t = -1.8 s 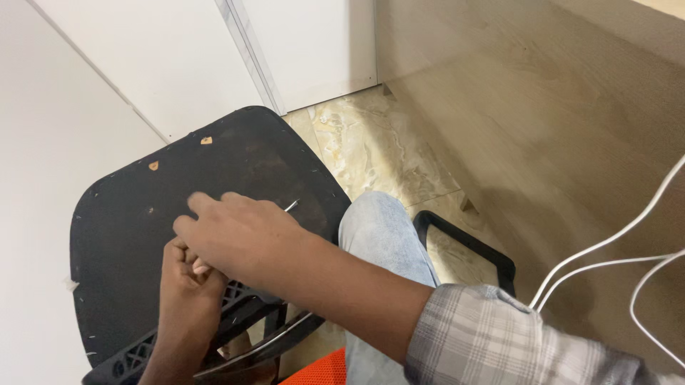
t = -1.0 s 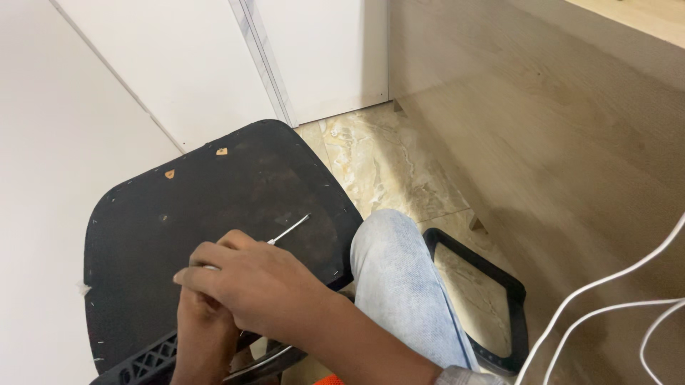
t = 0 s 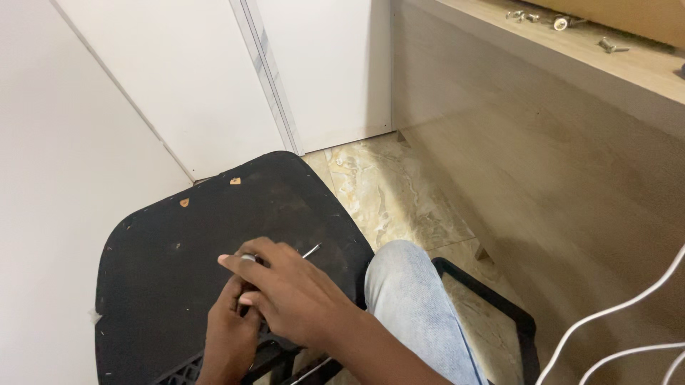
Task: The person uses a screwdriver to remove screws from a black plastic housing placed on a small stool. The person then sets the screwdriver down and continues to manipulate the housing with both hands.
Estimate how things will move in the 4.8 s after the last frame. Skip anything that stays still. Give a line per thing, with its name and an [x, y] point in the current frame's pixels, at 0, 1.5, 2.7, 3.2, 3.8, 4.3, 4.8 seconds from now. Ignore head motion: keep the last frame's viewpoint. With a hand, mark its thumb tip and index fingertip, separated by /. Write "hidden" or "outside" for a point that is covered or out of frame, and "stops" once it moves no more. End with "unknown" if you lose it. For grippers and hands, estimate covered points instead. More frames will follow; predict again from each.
screwdriver with white-capped dark handle: [248, 267] [225, 277] [208, 299] [212, 272] [224, 265] [206, 284] [214, 273]
left hand: [261, 295]/[260, 277] [246, 300]/[240, 276] [234, 302]/[228, 290] [229, 294]/[222, 272] [236, 286]/[238, 270] [238, 299]/[233, 286] [264, 304]/[268, 293]
right hand: [237, 300]/[219, 261] [239, 309]/[201, 281] [210, 323]/[196, 290] [227, 302]/[186, 283] [224, 294]/[194, 273] [214, 301]/[204, 277] [218, 303]/[187, 266]

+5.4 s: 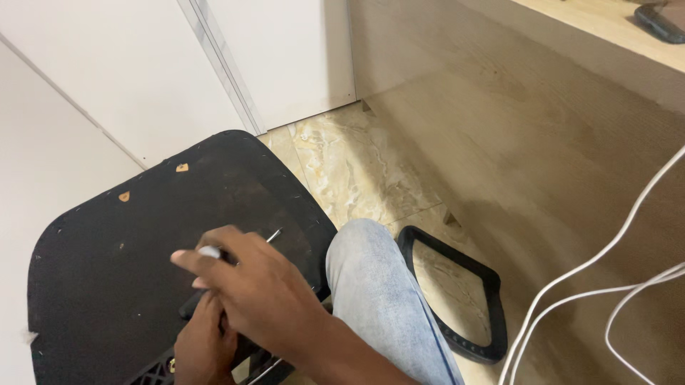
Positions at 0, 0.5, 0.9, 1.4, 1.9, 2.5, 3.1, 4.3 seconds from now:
screwdriver with white-capped dark handle: [217, 257] [228, 260] [209, 273] [182, 276] [158, 293] [150, 310] [159, 314] [128, 341]
left hand: [236, 311]/[229, 297] [245, 322]/[244, 316] [244, 315]/[238, 312] [246, 317]/[236, 307] [247, 316]/[233, 302] [205, 318]/[180, 302] [201, 323]/[178, 314] [168, 321]/[152, 298]
right hand: [202, 280]/[176, 256] [216, 287]/[197, 261] [205, 297]/[173, 276] [195, 309]/[143, 279] [172, 336]/[115, 289] [161, 354]/[127, 334] [177, 359]/[120, 336] [142, 361]/[127, 333]

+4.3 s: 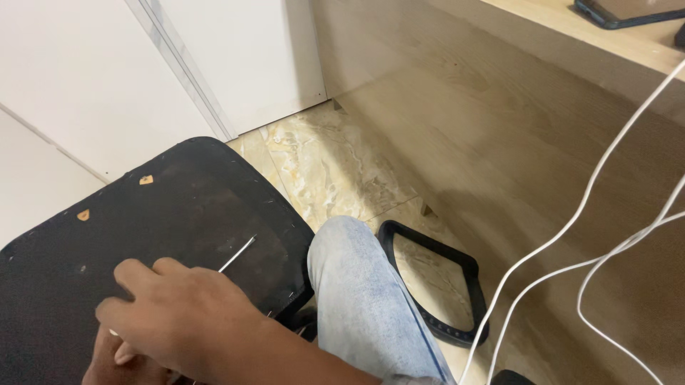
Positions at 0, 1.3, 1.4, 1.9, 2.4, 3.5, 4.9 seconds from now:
screwdriver with white-capped dark handle: [116, 333] [121, 296] [125, 296] [139, 291] [128, 288] [139, 287] [149, 292]
right hand: [131, 346]/[114, 321] [136, 352]/[85, 305] [137, 352]/[94, 307] [165, 366]/[108, 303] [148, 371]/[93, 296] [157, 325]/[112, 301] [160, 325]/[130, 315]

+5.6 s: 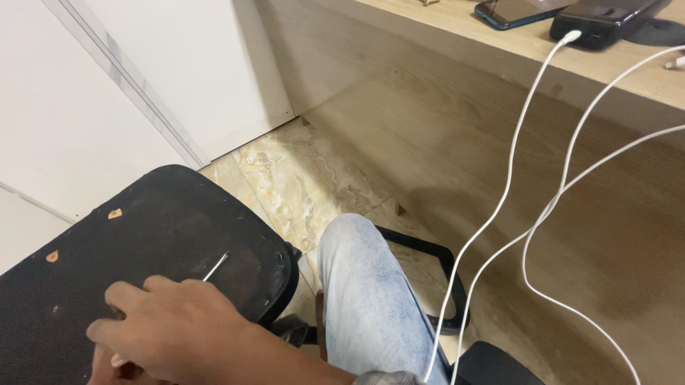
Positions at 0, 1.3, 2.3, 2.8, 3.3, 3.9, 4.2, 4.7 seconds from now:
screwdriver with white-capped dark handle: [121, 315] [113, 312] [101, 314] [108, 312] [94, 337] [126, 301] [147, 302] [136, 306]
left hand: [155, 335]/[143, 313] [155, 330]/[130, 318] [135, 328]/[114, 323] [145, 324]/[125, 315] [151, 325]/[127, 311] [178, 330]/[162, 318] [187, 322]/[177, 311] [171, 323]/[160, 295]
right hand: [130, 367]/[94, 341] [120, 345]/[85, 327] [113, 343]/[61, 327] [119, 344]/[74, 328] [113, 345]/[94, 330] [129, 337]/[99, 321] [157, 339]/[105, 310] [142, 327]/[135, 301]

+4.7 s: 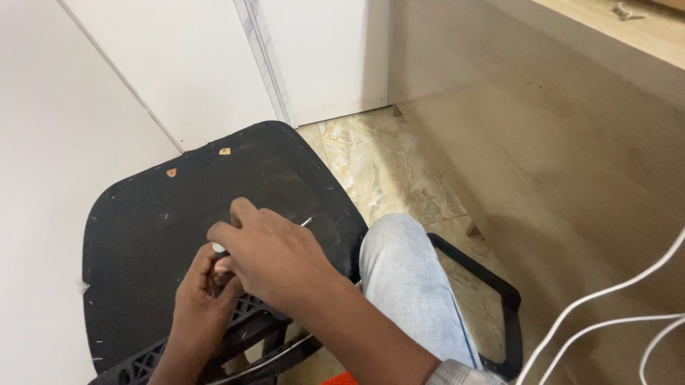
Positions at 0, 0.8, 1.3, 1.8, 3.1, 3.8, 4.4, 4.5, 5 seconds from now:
screwdriver with white-capped dark handle: [221, 251] [228, 226] [225, 246] [222, 250] [227, 264] [258, 231] [280, 226] [295, 222] [374, 223]
black stool seat with plastic lattice housing: [216, 242] [216, 242] [216, 242] [216, 242] [216, 242] [209, 238] [231, 226] [246, 227] [334, 220]
left hand: [243, 275]/[237, 246] [242, 253]/[234, 238] [243, 256]/[233, 238] [242, 266]/[235, 252] [253, 257]/[238, 242] [135, 303]/[78, 336] [159, 306]/[94, 332] [177, 301]/[109, 319] [249, 280]/[199, 280]
right hand: [228, 274]/[224, 247] [244, 263]/[210, 237] [243, 252]/[214, 227] [230, 271]/[228, 252] [239, 267]/[224, 230] [255, 263]/[227, 231] [285, 263]/[251, 227] [318, 261]/[265, 220] [387, 239]/[355, 209]

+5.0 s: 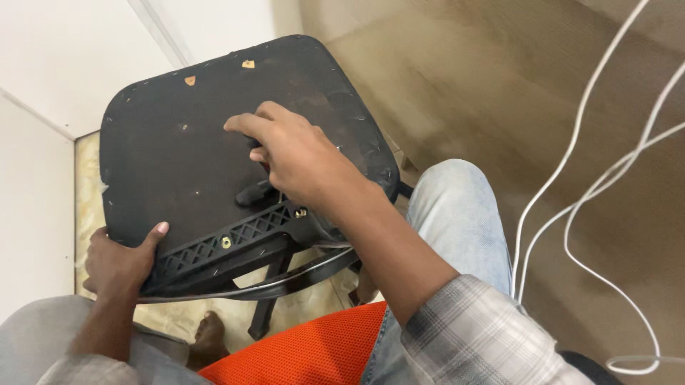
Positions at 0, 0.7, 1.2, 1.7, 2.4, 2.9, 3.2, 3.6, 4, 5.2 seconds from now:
screwdriver with white-capped dark handle: [255, 142] [274, 158] [276, 162] [280, 179] [267, 189] [271, 196] [269, 199] [269, 198] [264, 188] [271, 178]
black stool seat with plastic lattice housing: [239, 158] [275, 168] stops
left hand: [162, 230]/[104, 238] [285, 209]/[271, 192] [278, 206]/[279, 195] [292, 222]/[290, 199] [288, 220]/[278, 191] [281, 222]/[279, 200] [281, 220]/[280, 202] [283, 219]/[283, 203] [318, 240]/[309, 222] [325, 247]/[313, 218]
right hand: [269, 156]/[233, 129] [278, 196]/[251, 146] [292, 196]/[257, 157] [289, 224]/[258, 187] [291, 214]/[268, 181] [271, 213]/[267, 187] [274, 221]/[273, 193] [274, 222]/[261, 189] [271, 217]/[270, 178] [300, 231]/[260, 170]

